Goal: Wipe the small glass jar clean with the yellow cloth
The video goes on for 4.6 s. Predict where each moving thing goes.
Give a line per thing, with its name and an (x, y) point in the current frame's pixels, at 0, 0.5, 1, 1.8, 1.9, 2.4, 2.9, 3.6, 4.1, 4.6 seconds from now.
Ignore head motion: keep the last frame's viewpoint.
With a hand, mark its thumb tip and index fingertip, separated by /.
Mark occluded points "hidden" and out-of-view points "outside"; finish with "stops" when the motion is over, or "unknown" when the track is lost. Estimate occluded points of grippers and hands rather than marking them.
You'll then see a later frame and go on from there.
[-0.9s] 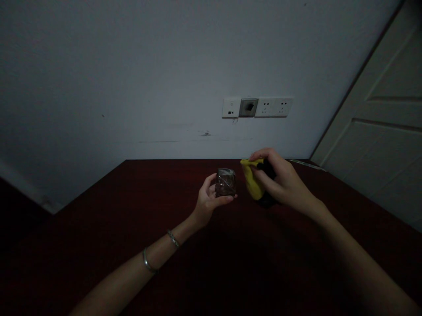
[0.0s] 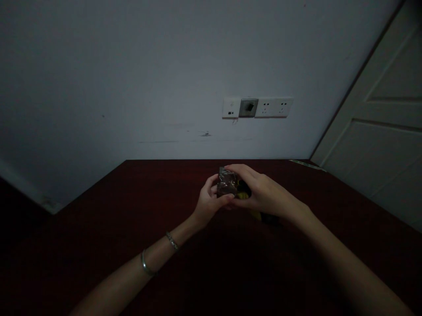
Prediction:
small glass jar: (228, 182) (233, 183) (231, 188) (227, 189) (227, 190) (226, 191) (224, 189) (227, 192) (224, 189) (225, 194)
yellow and black cloth: (249, 197) (261, 206) (263, 209) (259, 186) (254, 175) (238, 179) (237, 193) (236, 183) (235, 193) (234, 188)
left hand: (234, 196)/(224, 176) (232, 211)/(221, 173) (239, 213)/(228, 175) (236, 210)/(220, 176) (237, 211)/(221, 177) (238, 212)/(222, 177) (236, 208)/(219, 175) (238, 212)/(221, 177) (236, 209)/(219, 177) (240, 212)/(223, 177)
right hand: (232, 200)/(224, 170) (236, 195)/(230, 168) (235, 199)/(228, 170) (256, 182)/(245, 162) (255, 179)/(243, 161) (245, 186)/(231, 179) (247, 196)/(232, 194) (247, 189)/(229, 184) (246, 196)/(228, 194) (249, 190)/(229, 193)

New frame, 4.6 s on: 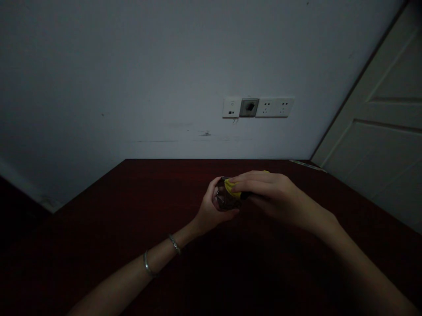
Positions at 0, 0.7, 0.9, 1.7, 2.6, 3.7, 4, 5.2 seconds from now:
small glass jar: (226, 195) (222, 187) (222, 187) (224, 187) (223, 188) (223, 189) (222, 189) (229, 192)
yellow and black cloth: (234, 189) (244, 183) (241, 182) (241, 183) (229, 187) (229, 190) (227, 201) (244, 177)
left hand: (241, 214)/(223, 178) (232, 203)/(217, 178) (232, 203)/(219, 179) (234, 203)/(219, 178) (237, 204)/(218, 175) (238, 205)/(220, 176) (236, 203)/(218, 177) (236, 207)/(229, 185)
right hand: (250, 191)/(230, 194) (256, 190)/(237, 185) (251, 187)/(234, 182) (251, 188)/(236, 184) (243, 193)/(226, 196) (242, 196)/(227, 201) (241, 206)/(226, 212) (243, 183)/(230, 170)

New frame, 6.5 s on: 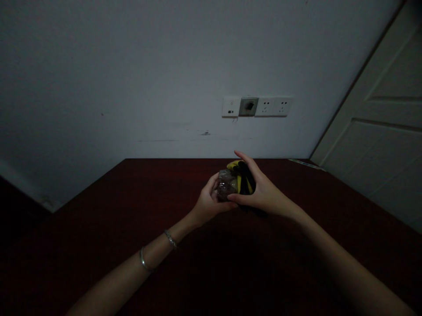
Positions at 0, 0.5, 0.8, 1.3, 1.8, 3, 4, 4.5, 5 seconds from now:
yellow and black cloth: (243, 177) (252, 184) (246, 176) (237, 182) (244, 177) (241, 176) (240, 179) (239, 196) (229, 185)
left hand: (238, 208)/(226, 173) (236, 208)/(222, 175) (239, 215)/(223, 177) (238, 210)/(222, 173) (234, 205)/(217, 170) (236, 210)/(221, 172) (238, 215)/(223, 176) stops
right hand: (230, 197)/(235, 152) (250, 187)/(238, 155) (250, 184)/(239, 167) (242, 190)/(228, 176) (250, 186)/(235, 171) (248, 183)/(234, 172) (246, 184)/(233, 175) (244, 200)/(230, 198) (241, 192)/(223, 188)

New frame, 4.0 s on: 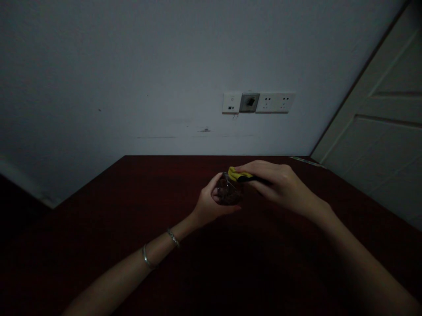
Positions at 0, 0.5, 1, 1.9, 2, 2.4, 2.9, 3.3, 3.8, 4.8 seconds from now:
small glass jar: (228, 188) (224, 187) (225, 186) (223, 183) (222, 183) (223, 181) (229, 185) (227, 184) (226, 182) (231, 179)
yellow and black cloth: (242, 176) (242, 192) (231, 181) (249, 181) (249, 183) (257, 189) (251, 183) (250, 189) (244, 176) (245, 179)
left hand: (239, 211)/(224, 173) (237, 208)/(224, 173) (238, 204)/(223, 174) (235, 199)/(224, 174) (235, 199)/(225, 174) (235, 199)/(223, 173) (240, 207)/(226, 174) (237, 204)/(224, 174) (238, 201)/(228, 176) (234, 193)/(231, 178)
right hand: (249, 180)/(235, 171) (246, 196)/(232, 195) (243, 189)/(225, 185) (246, 177)/(234, 169) (246, 180)/(234, 173) (253, 187)/(240, 180) (249, 185)/(237, 177) (250, 194)/(236, 188) (238, 187)/(227, 167) (233, 196)/(231, 161)

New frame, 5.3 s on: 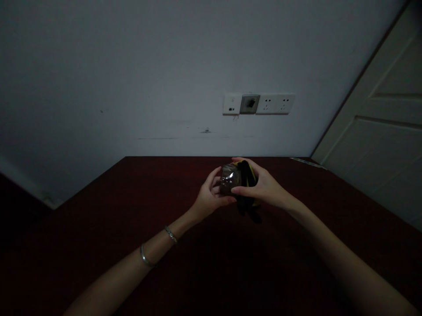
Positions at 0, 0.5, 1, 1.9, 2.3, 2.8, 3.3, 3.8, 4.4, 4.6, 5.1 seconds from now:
small glass jar: (230, 179) (228, 182) (227, 186) (223, 183) (228, 189) (225, 185) (230, 191) (227, 187) stops
yellow and black cloth: (247, 183) (246, 184) (256, 170) (239, 191) (248, 172) (245, 187) (244, 183) (247, 195) (248, 187) (247, 182) (244, 197)
left hand: (236, 201)/(223, 168) (236, 201)/(224, 169) (238, 209)/(223, 172) (234, 201)/(218, 171) (239, 211)/(224, 176) (238, 207)/(222, 173) (242, 215)/(228, 176) (237, 208)/(223, 175) (236, 204)/(225, 176) stops
right hand: (233, 190)/(232, 160) (237, 189)/(233, 154) (251, 169)/(251, 149) (238, 196)/(228, 191) (247, 177)/(237, 170) (244, 192)/(232, 188) (243, 189)/(231, 181) (246, 199)/(234, 195) (244, 194)/(232, 185) (244, 190)/(232, 182) (244, 201)/(229, 198)

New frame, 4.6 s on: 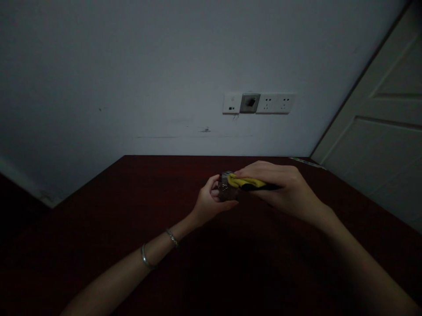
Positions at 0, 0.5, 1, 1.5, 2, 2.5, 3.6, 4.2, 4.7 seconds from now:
small glass jar: (228, 186) (228, 186) (228, 189) (227, 185) (231, 195) (227, 189) (225, 181) (232, 180) (226, 182)
yellow and black cloth: (248, 183) (245, 198) (243, 182) (243, 193) (242, 182) (238, 192) (244, 177) (245, 179) (242, 180)
left hand: (238, 205)/(226, 177) (238, 206)/(227, 178) (240, 206)/(227, 179) (237, 203)/(224, 175) (240, 215)/(228, 178) (237, 209)/(224, 176) (233, 194)/(228, 181) (232, 192)/(234, 187) (237, 202)/(225, 168)
right hand: (245, 191)/(233, 182) (245, 202)/(230, 199) (244, 186)/(233, 180) (242, 198)/(231, 195) (243, 187)/(232, 180) (241, 197)/(229, 195) (236, 190)/(232, 160) (233, 195)/(233, 163) (227, 193)/(231, 164)

